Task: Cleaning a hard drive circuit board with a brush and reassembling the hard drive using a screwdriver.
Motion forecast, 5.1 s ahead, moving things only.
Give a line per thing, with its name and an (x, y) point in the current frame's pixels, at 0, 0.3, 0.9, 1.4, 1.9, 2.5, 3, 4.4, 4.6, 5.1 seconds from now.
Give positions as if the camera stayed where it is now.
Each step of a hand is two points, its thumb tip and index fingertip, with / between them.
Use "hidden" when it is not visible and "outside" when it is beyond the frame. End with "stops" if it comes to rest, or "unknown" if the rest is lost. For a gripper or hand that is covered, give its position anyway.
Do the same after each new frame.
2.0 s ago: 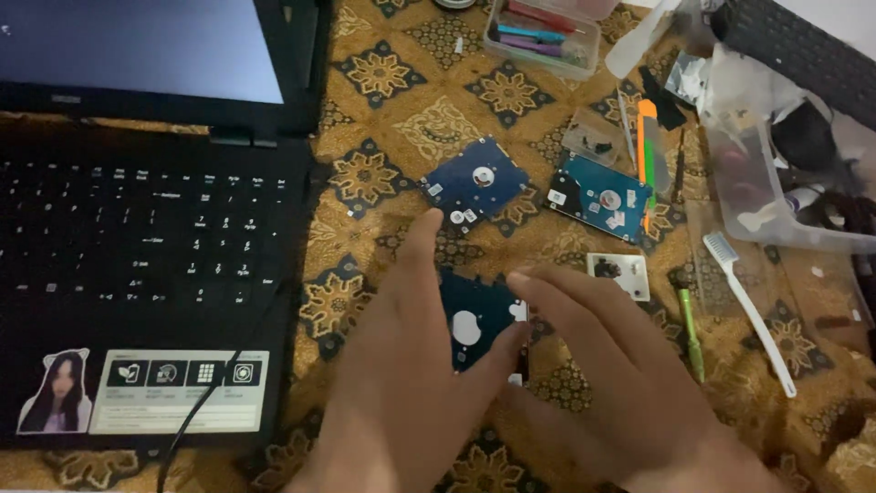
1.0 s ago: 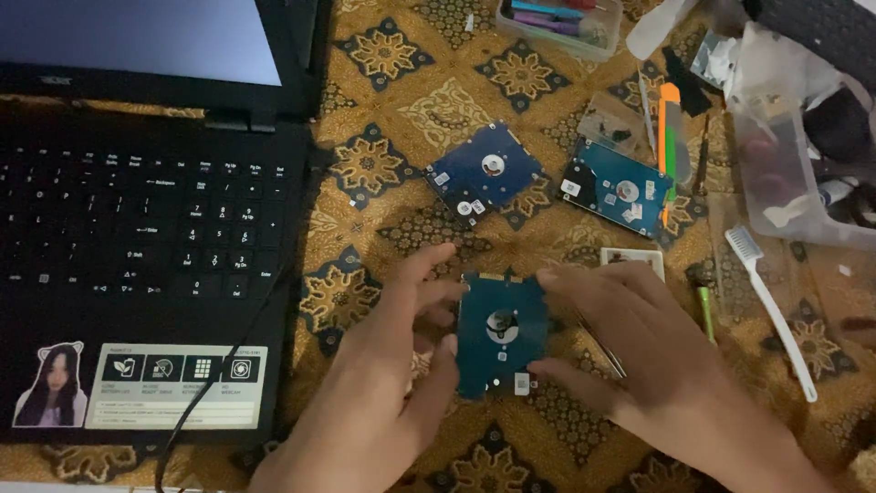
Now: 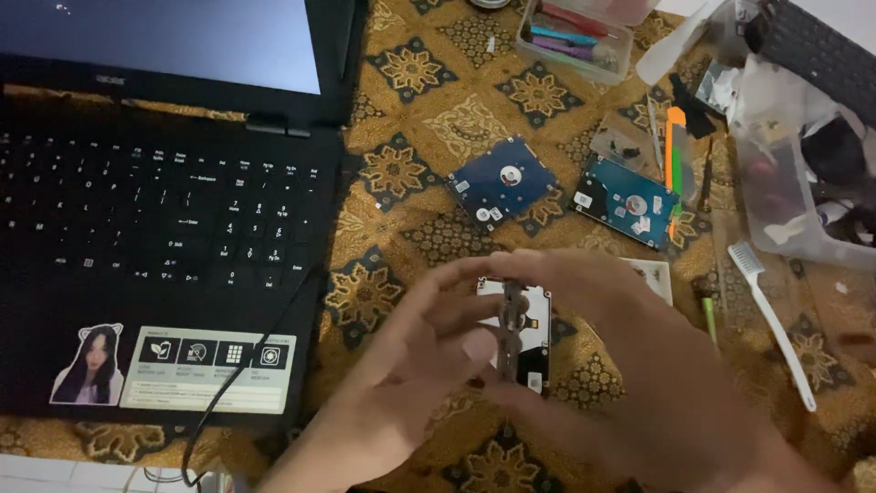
teal circuit board: (511, 333) (505, 335) (524, 331) (513, 329) (510, 330) (487, 304) (469, 260) (447, 101) (441, 97) (441, 97)
black and silver hard drive body: (517, 340) (517, 340) (517, 340) (517, 340) (510, 335) (488, 317) (467, 276) (443, 109) stops
dark blue hard drive: (501, 182) (501, 182) (501, 182) (501, 182) (501, 182) (501, 182) (501, 182) (501, 182) (488, 177) (481, 182)
left hand: (486, 324)/(494, 264) (501, 327)/(509, 271) (448, 326)/(444, 261) (461, 333)/(451, 271) (498, 344)/(452, 266) (474, 330)/(433, 264) (464, 281)/(426, 221) (427, 73)/(395, 45) (440, 125)/(412, 68) (438, 219)/(437, 133)
right hand: (493, 386)/(481, 257) (488, 390)/(494, 250) (497, 363)/(513, 236) (485, 358)/(502, 243) (544, 365)/(590, 280) (516, 333)/(567, 272) (493, 301)/(542, 231) (481, 89)/(499, 65) (458, 179)/(531, 101) (450, 220)/(524, 95)

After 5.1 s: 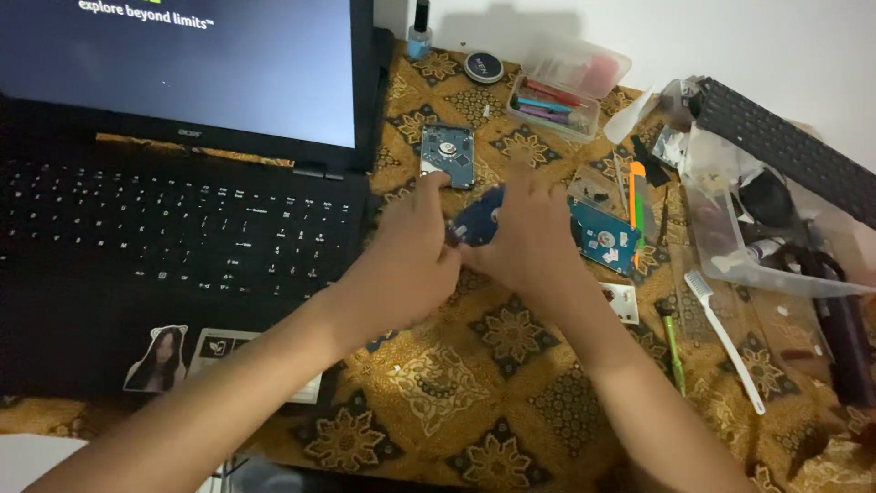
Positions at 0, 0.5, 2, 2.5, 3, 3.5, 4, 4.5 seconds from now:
dark blue hard drive: (480, 220) (500, 335) (504, 342) (503, 341) (500, 338) stops
green screwdriver: (673, 348) (673, 348) (668, 335) (687, 346) (596, 262) (531, 258) (505, 262) (508, 280)
left hand: (449, 247)/(449, 183) (492, 392)/(482, 297) (501, 383)/(482, 291) (508, 383)/(472, 287) (508, 385)/(469, 290) (501, 394)/(466, 294) (494, 387)/(469, 299) (491, 392)/(466, 299)
right hand: (455, 250)/(513, 157) (492, 394)/(491, 269) (669, 372)/(670, 357) (695, 390)/(699, 349) (587, 297)/(592, 210) (521, 280)/(557, 207) (499, 283)/(519, 230) (483, 298)/(495, 276)

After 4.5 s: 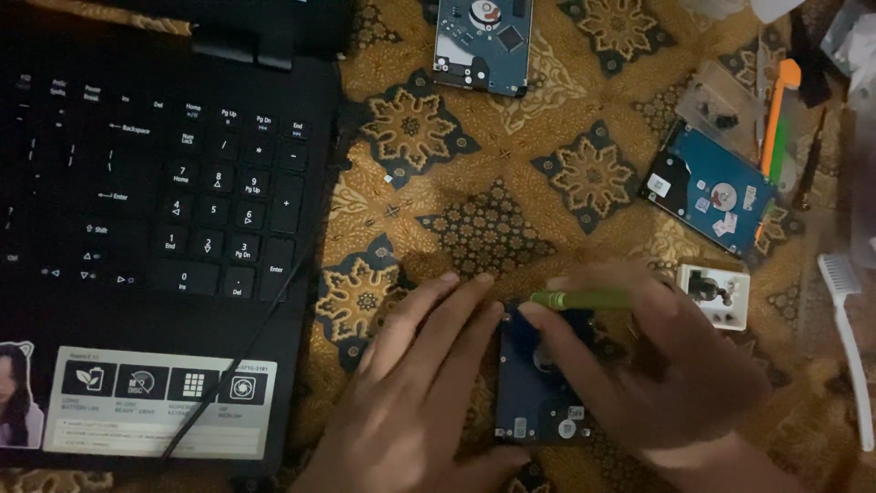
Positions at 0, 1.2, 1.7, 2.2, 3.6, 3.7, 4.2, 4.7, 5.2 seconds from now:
dark blue hard drive: (543, 373) (543, 374) (543, 373) (543, 371) (554, 341) (554, 344) (550, 351) (548, 368) (550, 372)
green screwdriver: (586, 297) (584, 309) (582, 301) (585, 290) (710, 338) (693, 335) (703, 325) (701, 330) (647, 317)
left hand: (529, 451)/(500, 300) (526, 454)/(505, 299) (532, 453)/(505, 301) (528, 453)/(501, 305) (548, 369)/(533, 306) (546, 368)/(538, 314) (552, 400)/(534, 310) (537, 439)/(530, 323) (534, 450)/(532, 326)
right hand: (536, 317)/(562, 286) (557, 336)/(630, 287) (563, 334)/(632, 275) (594, 331)/(648, 263) (679, 341)/(699, 309) (662, 337)/(681, 317) (650, 333)/(692, 296) (643, 327)/(666, 332) (633, 323)/(714, 364)

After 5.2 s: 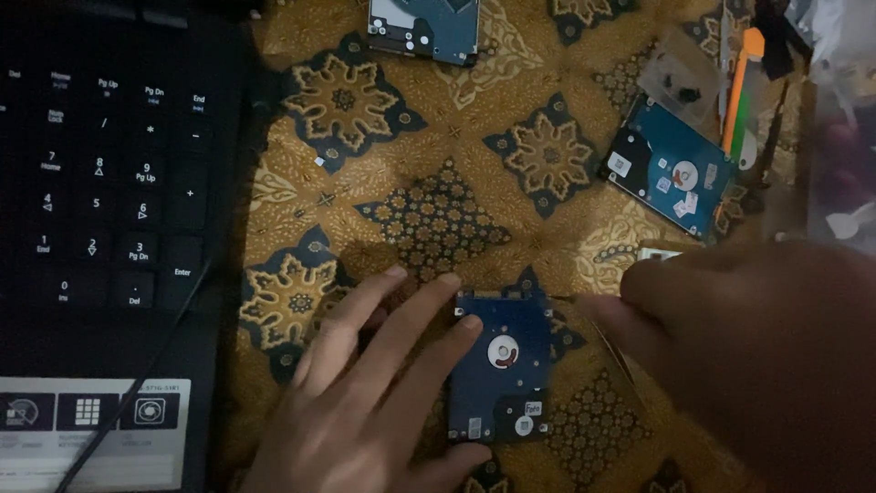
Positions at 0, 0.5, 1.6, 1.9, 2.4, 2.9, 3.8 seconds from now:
dark blue hard drive: (500, 367) (497, 364) outside outside (643, 456) (608, 59) (569, 50)
green screwdriver: (602, 303) (600, 301) outside outside outside outside outside
left hand: (484, 449)/(479, 318) (484, 449)/(481, 317) outside/(520, 343) outside/(559, 443) unknown
right hand: (588, 309)/(669, 350) (607, 328)/(656, 325) outside outside (729, 470)/outside (667, 45)/(755, 69) (684, 79)/(706, 72)

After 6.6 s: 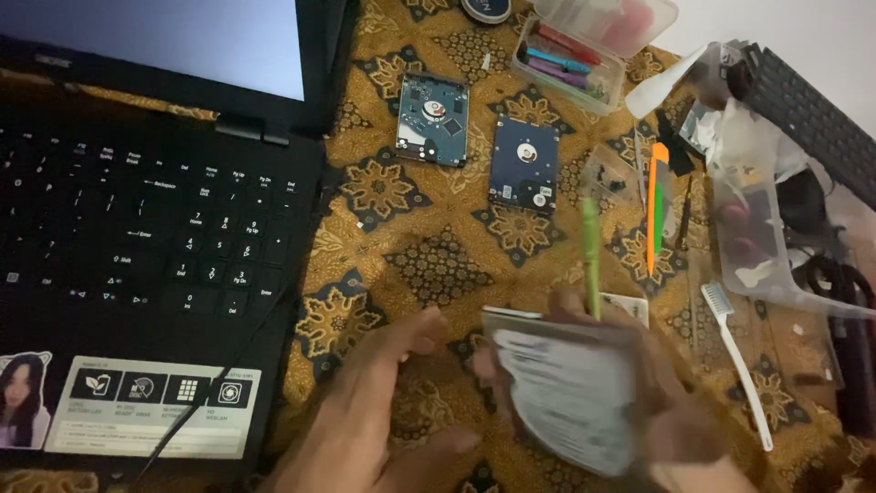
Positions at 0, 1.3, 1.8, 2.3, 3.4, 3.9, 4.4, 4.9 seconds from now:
teal hard drive with stickers: hidden (470, 347) (466, 342) (466, 372) (461, 377) (461, 371) stops
green screwdriver: hidden (585, 289) (627, 324) (663, 354) (611, 341) (589, 338) stops
left hand: (468, 421)/(434, 304) (438, 392)/(430, 297) (477, 410)/(429, 287) (464, 419)/(459, 316) (482, 451)/(469, 338) (492, 437)/(446, 303) (490, 441)/(447, 306) (488, 444)/(447, 305)

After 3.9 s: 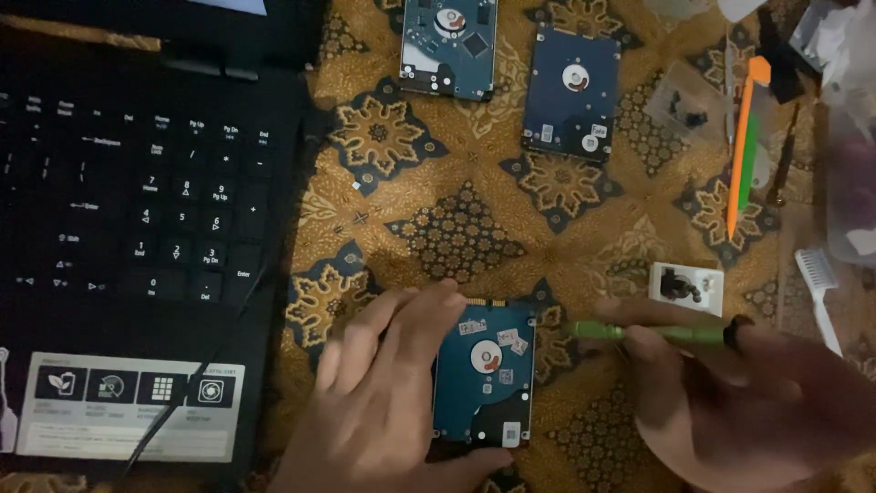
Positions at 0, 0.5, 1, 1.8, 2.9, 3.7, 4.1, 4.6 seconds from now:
green screwdriver: (650, 333) (644, 330) (642, 330) (614, 340) (625, 334) (627, 314) (614, 320) (612, 314)
right hand: (635, 338)/(649, 287) (624, 349)/(604, 300) (621, 346)/(599, 297) (565, 355)/(608, 324) (652, 341)/(569, 305) (587, 333)/(588, 300) (573, 335)/(671, 288) (601, 332)/(633, 299)

